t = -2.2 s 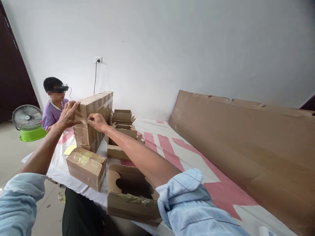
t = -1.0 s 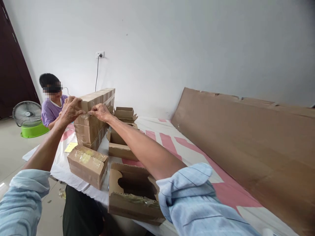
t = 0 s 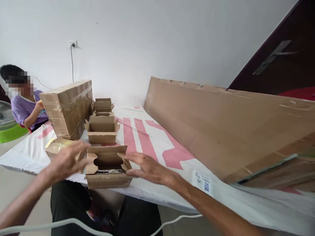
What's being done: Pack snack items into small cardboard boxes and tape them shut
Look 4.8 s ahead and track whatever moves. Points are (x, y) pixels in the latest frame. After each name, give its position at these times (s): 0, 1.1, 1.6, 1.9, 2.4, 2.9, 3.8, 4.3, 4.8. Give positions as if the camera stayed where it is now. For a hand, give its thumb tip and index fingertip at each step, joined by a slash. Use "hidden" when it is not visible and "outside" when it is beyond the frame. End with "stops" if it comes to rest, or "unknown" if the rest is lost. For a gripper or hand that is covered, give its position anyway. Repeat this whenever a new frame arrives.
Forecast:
small cardboard box: (108, 167) (113, 169) stops
white Super Meal snack packet: (108, 172) (108, 172) (108, 172) (108, 172) (111, 170) (112, 166) (116, 140) (122, 137) (118, 141)
left hand: (88, 156)/(90, 147) (99, 182)/(96, 163) (103, 179)/(103, 148) (104, 182)/(101, 149) (104, 186)/(101, 150) (106, 183)/(98, 149) (107, 149)/(104, 143) (112, 157)/(121, 143) (105, 142)/(101, 135)
right hand: (126, 170)/(122, 162) (131, 170)/(131, 171) (123, 163)/(122, 153) (121, 170)/(120, 164) (121, 171)/(118, 171) (121, 166)/(123, 169) (123, 133)/(121, 126) (135, 142)/(115, 136) (129, 138)/(117, 134)

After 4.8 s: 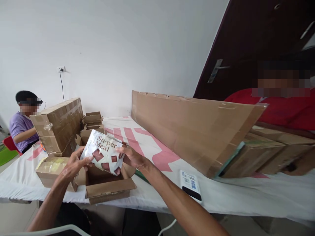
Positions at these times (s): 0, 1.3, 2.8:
white Super Meal snack packet: (104, 152) (95, 131) (136, 150)
left hand: (94, 155)/(91, 149) (92, 140)/(89, 137) unknown
right hand: (114, 149)/(105, 147) (101, 131)/(103, 122) (142, 154)/(139, 151)

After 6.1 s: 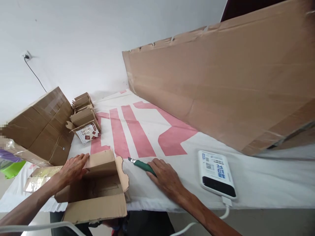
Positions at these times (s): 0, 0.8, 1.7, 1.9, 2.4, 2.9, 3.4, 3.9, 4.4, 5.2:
small cardboard box: (96, 186) (89, 140) (84, 144) (83, 147) stops
small taped cardboard box: (43, 180) (43, 180) (43, 180) (52, 191) (73, 188) (96, 185) (97, 185) (96, 190) (98, 191) (100, 195)
green utility knife: (143, 166) (144, 164) (144, 168) (143, 168) (138, 166) (115, 180) (113, 181) (116, 186) (115, 183) (66, 212)
left hand: (85, 169)/(90, 158) (87, 144)/(87, 136) (84, 154)/(86, 143) (56, 167)/(56, 161) unknown
right hand: (149, 170)/(148, 168) (149, 169)/(148, 167) (147, 170)/(147, 168) (147, 171)/(148, 169) (141, 170)/(143, 168) (117, 185)/(120, 177) (117, 186)/(119, 178) (121, 193)/(123, 184) (122, 189)/(123, 182) (80, 197)/(85, 200)

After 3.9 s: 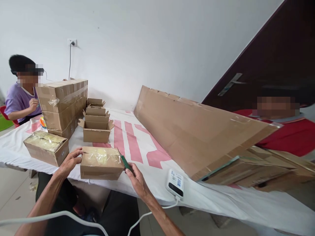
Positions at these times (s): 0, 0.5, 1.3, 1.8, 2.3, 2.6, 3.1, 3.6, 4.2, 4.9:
green utility knife: (125, 162) (131, 157) (107, 155) (102, 153) (121, 147) (143, 138) (137, 160) (144, 170) stops
left hand: (85, 157)/(86, 157) (87, 161)/(88, 159) (87, 169)/(90, 162) (88, 167)/(90, 159) (88, 163)/(90, 156) (88, 160)/(90, 150) (88, 176)/(91, 146) (82, 169)/(90, 145) (88, 173)/(91, 146) (89, 174)/(88, 148)
right hand: (126, 168)/(124, 166) (133, 162)/(129, 162) (111, 153)/(109, 158) (104, 151)/(104, 155) (118, 144)/(124, 148) (142, 142)/(137, 141) (132, 160)/(131, 157) (114, 164)/(108, 156) (127, 160)/(128, 164) (114, 158)/(114, 163)

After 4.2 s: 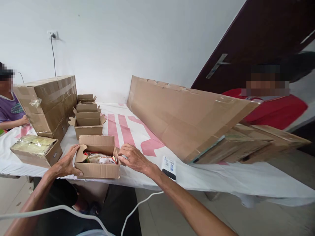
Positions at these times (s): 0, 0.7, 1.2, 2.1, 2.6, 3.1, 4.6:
red rice cracker packet: (100, 159) (93, 160) (96, 154) (92, 127) (93, 130) (95, 128) (89, 113)
left hand: (82, 173)/(83, 145) (83, 174)/(79, 148) (87, 170)/(86, 146) (88, 144)/(85, 130) (87, 151)/(96, 140) (80, 140)/(87, 130) (84, 125)/(85, 124)
right hand: (119, 154)/(121, 159) (106, 154)/(107, 160) (103, 140)/(102, 145) (111, 107)/(112, 110) (106, 132)/(103, 123) (110, 136)/(111, 121) (100, 121)/(98, 115)

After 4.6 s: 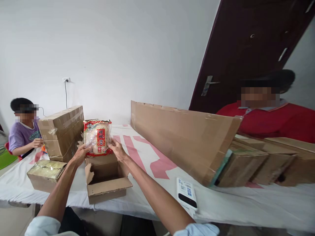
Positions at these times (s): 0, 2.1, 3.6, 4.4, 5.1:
small cardboard box: (84, 143) (84, 143) (100, 142) (97, 135) (101, 129)
red rice cracker packet: (98, 138) (115, 136) (127, 140) (120, 139) (101, 142)
left hand: (94, 148)/(94, 147) (101, 168)/(101, 155) (102, 151)/(100, 157) (98, 144)/(96, 142) (94, 144)/(96, 141)
right hand: (107, 144)/(105, 139) (124, 145)/(123, 143) (133, 151)/(133, 149) (128, 146)/(126, 144) (123, 150)/(119, 145)

